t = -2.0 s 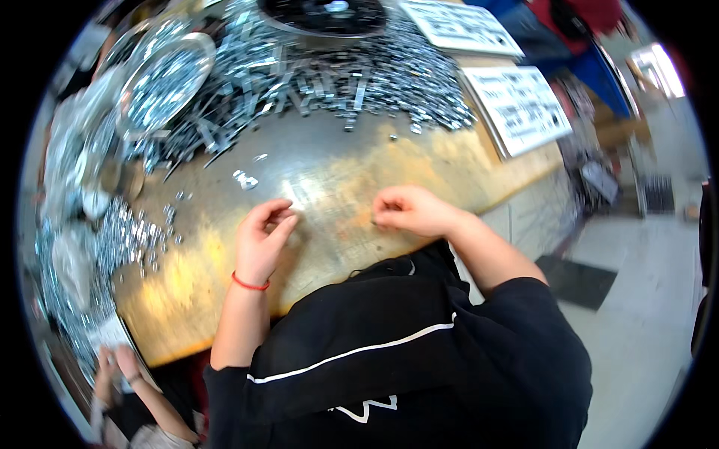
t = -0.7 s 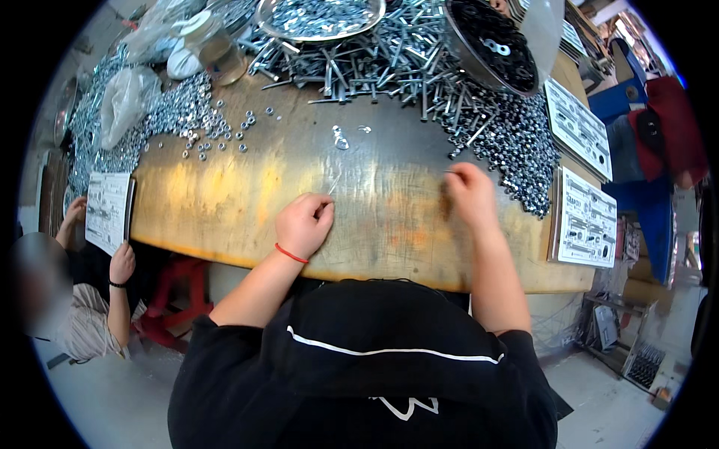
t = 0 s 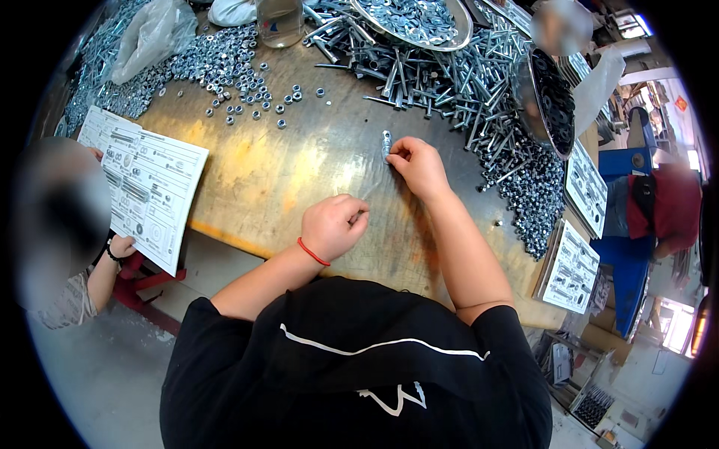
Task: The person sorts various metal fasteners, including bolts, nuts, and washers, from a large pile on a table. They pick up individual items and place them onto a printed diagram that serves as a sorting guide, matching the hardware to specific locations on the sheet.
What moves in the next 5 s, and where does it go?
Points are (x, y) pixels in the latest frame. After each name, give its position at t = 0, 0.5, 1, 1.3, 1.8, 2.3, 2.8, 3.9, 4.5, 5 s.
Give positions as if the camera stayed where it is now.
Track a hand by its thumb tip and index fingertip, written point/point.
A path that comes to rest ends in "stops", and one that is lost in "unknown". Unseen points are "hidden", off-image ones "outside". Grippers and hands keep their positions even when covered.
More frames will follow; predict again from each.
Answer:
bunch of silver washers: hidden hidden hidden hidden hidden (436, 25) (366, 210) (383, 228) (385, 231) (373, 237)
left hand: (364, 216)/(363, 214) (358, 259)/(361, 256) (362, 259)/(361, 255) (362, 259)/(362, 256) (362, 257)/(363, 253) (363, 255)/(365, 250) (356, 162)/(393, 161) (369, 185)/(412, 184) (371, 189)/(414, 188) (364, 194)/(406, 196)
right hand: (390, 158)/(395, 153) (408, 109)/(415, 108) (420, 35)/(435, 30) (423, 34)/(437, 31) (430, 33)/(438, 28) (433, 26)/(440, 26) (382, 212)/(371, 202) (408, 240)/(410, 231) (398, 247)/(398, 233) (384, 254)/(381, 238)

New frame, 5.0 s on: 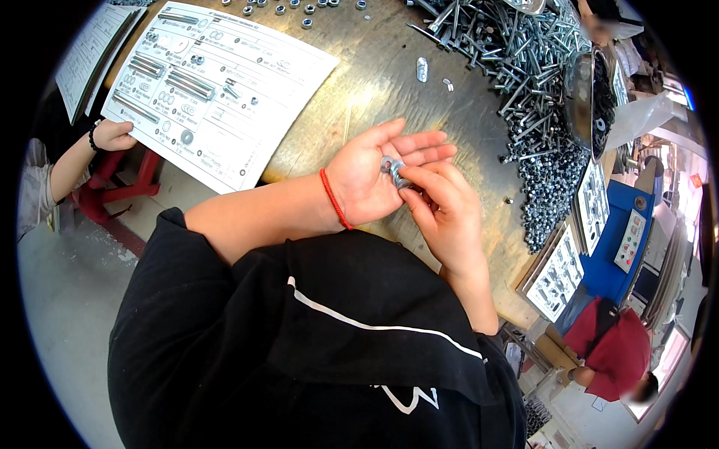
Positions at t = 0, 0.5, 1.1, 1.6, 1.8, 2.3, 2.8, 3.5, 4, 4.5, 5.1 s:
printed hardware diagram sheet: (216, 93) (216, 93) (216, 93) (216, 93) (216, 93) (216, 93) (216, 93) (216, 93) (216, 93) (228, 91) (282, 112)
bunch of silver washers: (397, 172) (389, 180) (389, 184) (383, 187) (387, 185) (388, 188) (382, 192) (383, 209) (421, 78) stops
left hand: (398, 123)/(442, 139) (391, 125)/(440, 143) (391, 122)/(443, 148) (390, 125)/(444, 154) (387, 125)/(440, 154) (387, 121)/(437, 146) (394, 125)/(445, 167) (390, 122)/(435, 167) (258, 90)/(302, 78) (109, 114)/(115, 110) (150, 136)/(149, 131)
right hand: (404, 193)/(407, 174) (410, 199)/(418, 191) (401, 201)/(403, 186) (393, 192)/(394, 182) (395, 197)/(395, 184) (395, 200)/(396, 188) (406, 208)/(398, 189) (392, 217)/(383, 198) (419, 88)/(423, 74) (354, 110)/(370, 76) (416, 122)/(435, 97)

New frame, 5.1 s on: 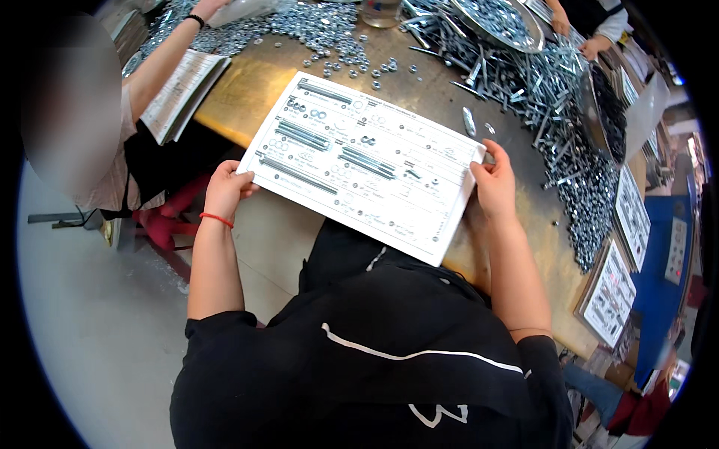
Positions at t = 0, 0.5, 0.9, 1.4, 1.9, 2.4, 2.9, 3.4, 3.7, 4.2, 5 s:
printed hardware diagram sheet: (362, 165) (474, 215) (481, 222) (481, 224) (476, 221) (483, 223) stops
silver hex nut: hidden hidden hidden hidden (366, 82) (495, 173) stops
left hand: (250, 171)/(248, 168) (376, 232)/(361, 224) (383, 104)/(366, 88) (379, 87)/(366, 88) (361, 81)/(353, 77) (487, 177)/(488, 169) (498, 209)/(509, 194) (482, 279)/(514, 263) (452, 194)/(463, 150) (408, 129)/(403, 120) (426, 57)/(416, 50)
right hand: (471, 164)/(483, 143) (561, 231)/(573, 218) (570, 235)/(583, 226) (565, 218)/(575, 208) (561, 226)/(569, 216) (552, 221)/(559, 210) (556, 243)/(562, 233) (545, 249)/(551, 238) (544, 247)/(551, 238) (489, 138)/(491, 123) (526, 227)/(532, 215)

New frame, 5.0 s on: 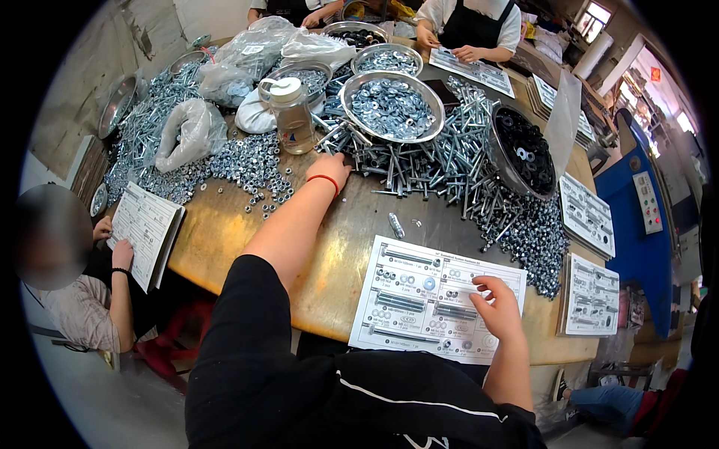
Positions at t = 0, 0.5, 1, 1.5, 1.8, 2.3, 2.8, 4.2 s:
metal socket wrench with rod: hidden (319, 146) (472, 267) (493, 325) (491, 324) (496, 330) stops
black plastic washer: hidden hidden hidden hidden hidden hidden (522, 152) (491, 347)
left hand: (348, 167)/(339, 162) (312, 157)/(310, 156) (439, 273)/(456, 274) (387, 274)/(391, 242) (341, 265)/(338, 241) (344, 257)/(341, 244) (342, 258)/(340, 250) (382, 283)/(369, 260)
right hand: (472, 297)/(475, 283) (472, 297)/(475, 284) (481, 274)/(490, 251) (501, 330)/(500, 322) (499, 330)/(501, 321) (535, 175)/(536, 166) (518, 156)/(522, 149) (516, 339)/(519, 329)

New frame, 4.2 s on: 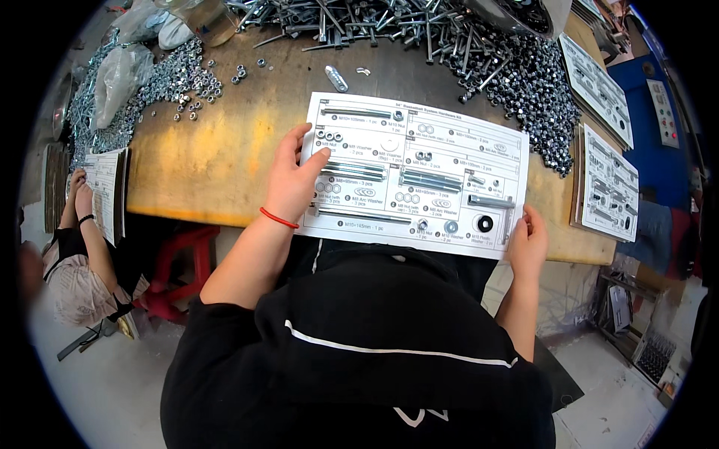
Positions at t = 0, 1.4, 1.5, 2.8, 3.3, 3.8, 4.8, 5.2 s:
three black-capped nuts: hidden hidden hidden (456, 93) (369, 88) (311, 111) (338, 193) (331, 193)
three black-capped nuts: hidden hidden hidden hidden (489, 106) (478, 106) (475, 105) (408, 201)
left hand: (324, 151)/(309, 127) (457, 92)/(459, 81) (457, 92)/(458, 82) (453, 99)/(453, 95) (371, 94)/(370, 85) (308, 117)/(308, 107) (336, 197)/(340, 188) (311, 179)/(308, 171)
right hand: (520, 221)/(523, 208) (467, 95)/(470, 90) (469, 95)/(472, 90) (483, 101)/(485, 95) (492, 114)/(490, 110) (485, 113)/(484, 101) (478, 108)/(477, 99) (416, 202)/(412, 193)

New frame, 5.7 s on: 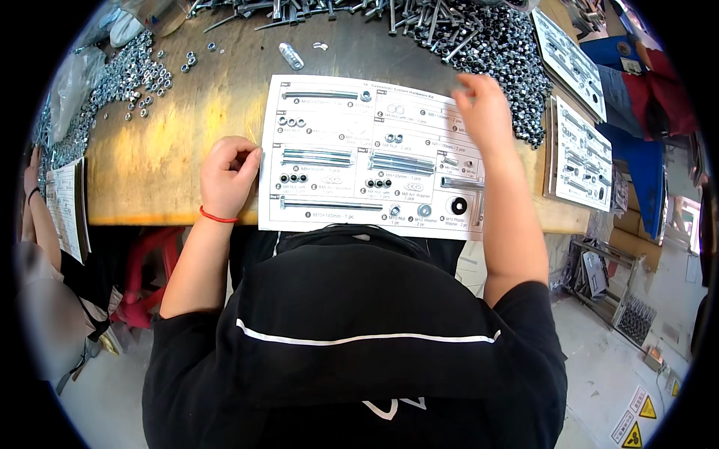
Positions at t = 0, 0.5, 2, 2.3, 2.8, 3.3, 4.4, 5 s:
long silver bolt: (458, 47) (459, 49) (489, 85) (471, 115) (444, 112) (439, 110) (449, 112) (449, 112)
long silver bolt: hidden hidden (397, 19) (431, 98) (443, 108) (438, 106) (450, 109) (450, 109)
long silver bolt: hidden hidden hidden hidden hidden hidden (477, 59) (488, 104)
left hand: (259, 153)/(254, 152) (260, 153)/(257, 153) (386, 39)/(375, 40) (393, 98)/(385, 96) (379, 96)/(373, 97) (380, 98)/(375, 99) (423, 32)/(412, 35) (424, 41)/(411, 42)
right hand: (452, 96)/(456, 83) (450, 74)/(454, 68) (492, 97)/(493, 91) (481, 125)/(482, 119) (479, 123)/(479, 121) (478, 124)/(480, 120) (487, 72)/(489, 76) (505, 129)/(509, 129)

